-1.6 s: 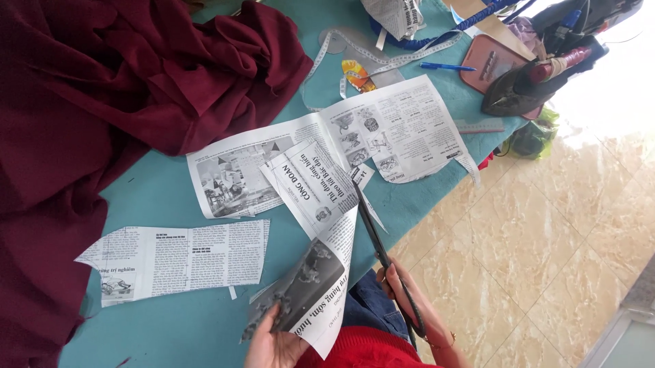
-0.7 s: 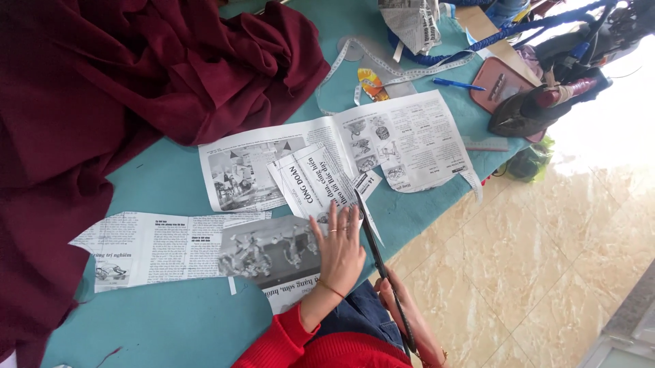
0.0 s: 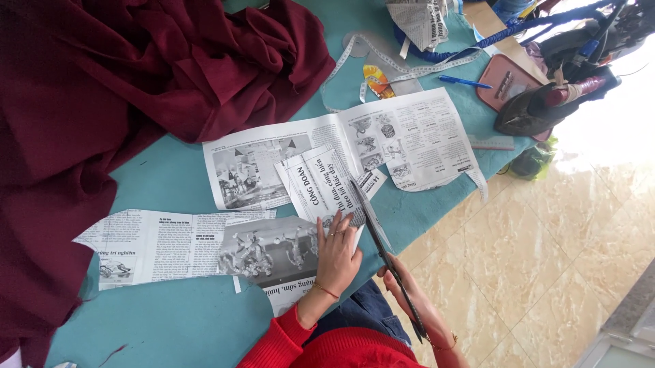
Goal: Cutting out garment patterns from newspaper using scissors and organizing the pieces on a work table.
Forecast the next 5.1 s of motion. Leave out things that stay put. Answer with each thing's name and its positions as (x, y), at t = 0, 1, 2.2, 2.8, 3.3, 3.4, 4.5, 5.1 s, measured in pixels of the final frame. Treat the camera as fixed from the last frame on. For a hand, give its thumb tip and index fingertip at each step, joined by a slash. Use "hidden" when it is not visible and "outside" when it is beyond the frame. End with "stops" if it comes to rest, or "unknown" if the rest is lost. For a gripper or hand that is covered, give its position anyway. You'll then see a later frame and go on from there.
black tailor scissors: (386, 258) (384, 258) (383, 254) (381, 246) (378, 237) (378, 236) (377, 228) (412, 224)
newspaper pattern piece with headlines and photo: (305, 231) (305, 231) (306, 233) (308, 234) (310, 235) (310, 235) (311, 236) (275, 214)
left hand: (353, 245)/(356, 237) (352, 247)/(358, 239) (352, 251)/(358, 242) (355, 254)/(361, 243) (358, 257)/(363, 246) (357, 257)/(363, 247) (359, 258)/(365, 250) (313, 237)/(310, 228)
right hand: (384, 273)/(375, 261) (385, 271)/(374, 261) (381, 266)/(373, 271) (377, 258)/(367, 249) (377, 251)/(368, 253) (377, 249)/(367, 247) (371, 237)/(362, 231) (418, 237)/(412, 223)

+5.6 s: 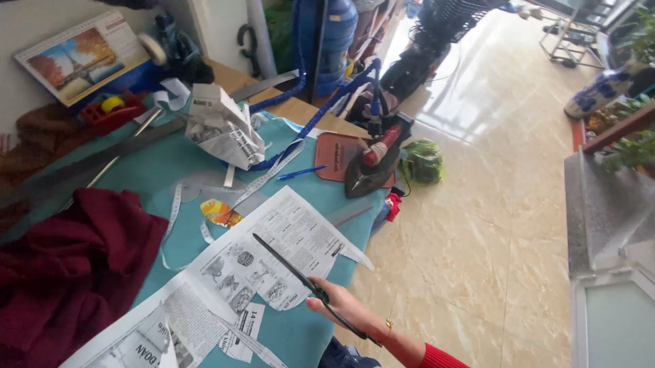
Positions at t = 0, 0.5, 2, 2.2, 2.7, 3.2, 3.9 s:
black tailor scissors: (307, 283) (235, 211) (196, 268) (152, 275) (139, 277) stops
newspaper pattern piece with headlines and photo: hidden hidden outside outside outside (46, 317) (126, 125)
right hand: (305, 299)/(308, 279) (246, 235)/(233, 204) (217, 278)/(184, 266) (173, 285)/(134, 283) (159, 274)/(114, 277) (171, 294)/(145, 287) (159, 117)/(170, 124)

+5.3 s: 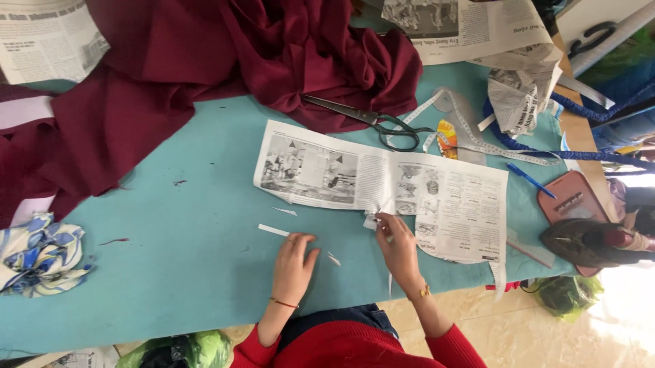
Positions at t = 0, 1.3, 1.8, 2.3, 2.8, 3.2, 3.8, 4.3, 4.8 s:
large leftover newspaper sheet: (387, 186) (387, 186) (387, 186) (387, 186) (387, 186) (387, 186) (423, 186) (357, 191) (332, 205)
narrow newspaper offcut scraps: (377, 223) (330, 261) (329, 245) (330, 244) (385, 258) (389, 253) (321, 256) (324, 267) (327, 276)
short white paper strip: (273, 230) (268, 228) (320, 235) hidden hidden hidden hidden hidden hidden
left hand: (317, 249)/(313, 241) (292, 263)/(274, 240) (273, 283)/(265, 288) (325, 242)/(333, 231) (369, 232)/(381, 247) (364, 202)/(368, 225) (287, 235)/(300, 256) (334, 264)/(315, 267) (310, 264)/(310, 263)
right hand: (379, 228)/(375, 218) (283, 234)/(286, 231) (331, 260)/(334, 249) (334, 253)/(335, 253) (390, 248)/(391, 245) (480, 255)/(510, 250) (549, 236)/(546, 246) (363, 241)/(351, 224) (398, 191)/(410, 167)

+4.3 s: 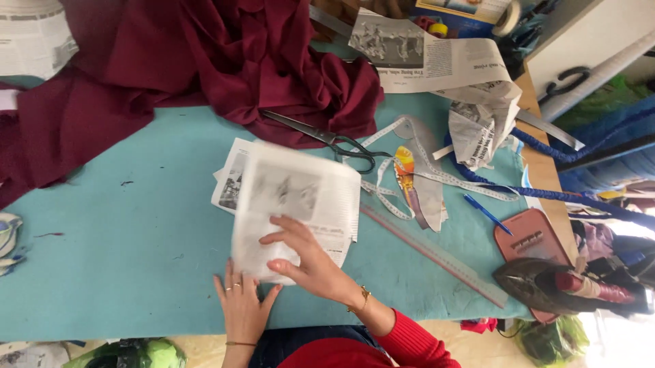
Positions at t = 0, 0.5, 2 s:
large leftover newspaper sheet: (295, 210) (282, 223) (216, 184)
left hand: (276, 285)/(255, 287) (253, 283)/(252, 282) outside
right hand: (275, 261)/(268, 242) (342, 214)/(361, 191) (219, 236)/(222, 226)

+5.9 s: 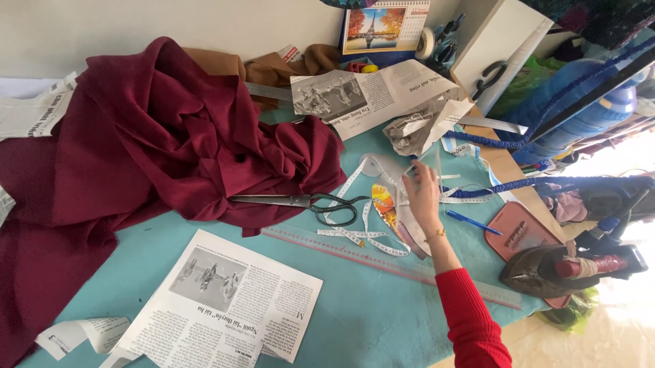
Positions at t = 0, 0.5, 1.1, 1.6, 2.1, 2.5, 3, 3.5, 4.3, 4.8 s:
crumpled bundle of newspaper scraps: (425, 125) (437, 121) (358, 161) (275, 284) (262, 290) (262, 293) (263, 292) (261, 293) (271, 254) (273, 272)
blue and white paper strips: (466, 151) (466, 151) (466, 151) (466, 151) (466, 151) (462, 150) (451, 162) (444, 167) (275, 270) (261, 294)
right hand: (404, 179)/(411, 163) (409, 144)/(400, 114) (378, 204)/(358, 191) (346, 289)/(339, 273) (429, 175)/(431, 174) (471, 154)/(475, 149) (443, 169)/(446, 176) (428, 175)/(431, 183) (285, 311)/(282, 312) (275, 335)/(256, 313)

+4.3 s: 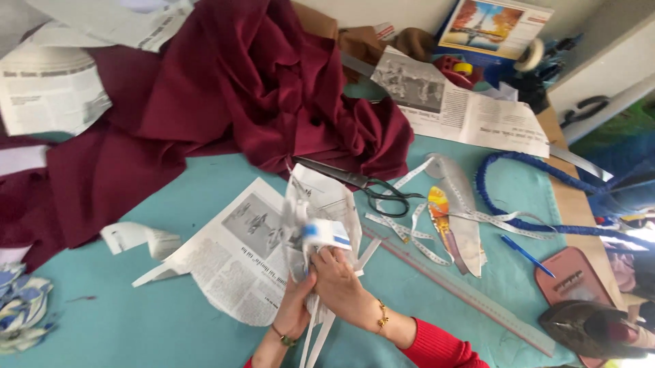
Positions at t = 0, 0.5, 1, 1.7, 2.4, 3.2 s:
crumpled bundle of newspaper scraps: (322, 220) (323, 237) (334, 259) (308, 267) (304, 326) outside
blue and white paper strips: (325, 235) (309, 253) (298, 286) (306, 338) outside outside
left hand: (313, 275)/(307, 252) (311, 273)/(309, 261) (308, 271)/(309, 260) (301, 280)/(301, 256) (297, 338)/(291, 327) outside/(146, 364)
right hand: (318, 277)/(315, 277) (312, 294)/(299, 269) (320, 312)/(303, 307) (305, 296)/(308, 292) (292, 317)/(302, 290) outside

